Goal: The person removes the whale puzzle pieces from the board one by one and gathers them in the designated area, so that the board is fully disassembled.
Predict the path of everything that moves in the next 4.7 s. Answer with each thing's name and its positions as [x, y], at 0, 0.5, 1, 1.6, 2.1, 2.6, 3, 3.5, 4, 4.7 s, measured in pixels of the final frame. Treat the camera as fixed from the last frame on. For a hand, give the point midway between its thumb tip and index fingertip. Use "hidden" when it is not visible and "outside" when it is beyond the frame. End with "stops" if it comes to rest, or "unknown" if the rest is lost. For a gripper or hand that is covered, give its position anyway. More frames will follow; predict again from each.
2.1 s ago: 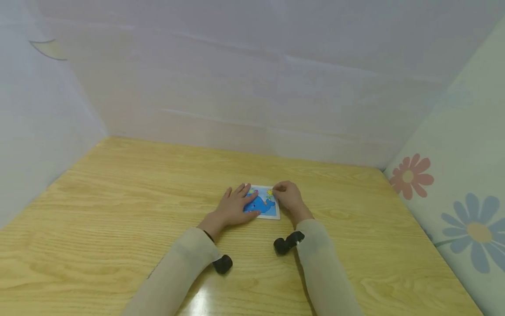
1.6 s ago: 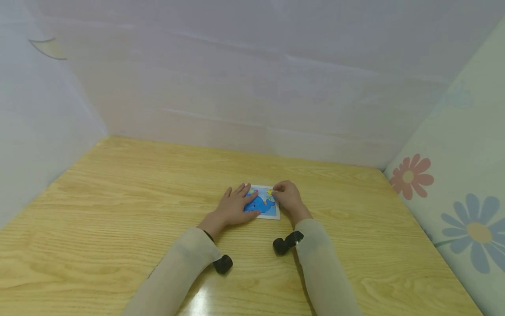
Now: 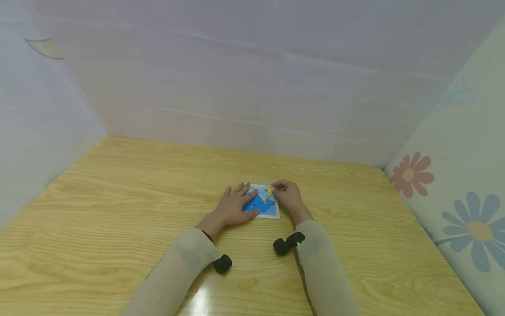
light blue puzzle piece with yellow figure: [270, 191] [270, 191] [270, 190] [270, 191] [270, 191] [272, 188] [280, 185] [299, 185] [314, 185] [337, 191]
right hand: [266, 189] [266, 188] [266, 189] [267, 188] [266, 187] [269, 185] [277, 182] [296, 181] [312, 181] [335, 187]

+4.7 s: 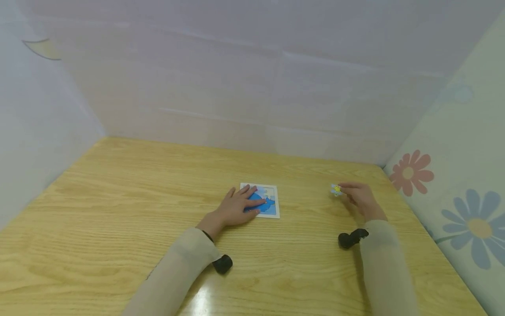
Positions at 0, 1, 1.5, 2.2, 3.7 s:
right hand: [334, 186] [339, 190] [338, 185] [304, 178] [262, 186]

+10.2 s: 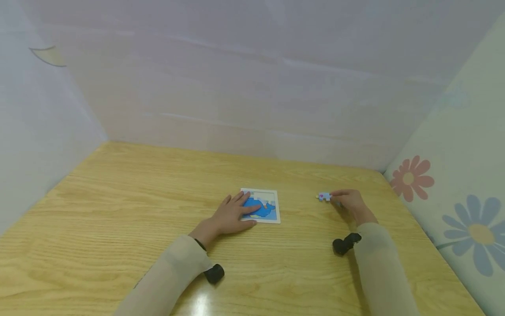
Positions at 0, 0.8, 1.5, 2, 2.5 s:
right hand: [325, 196] [324, 197] [326, 192] [320, 186] [300, 183]

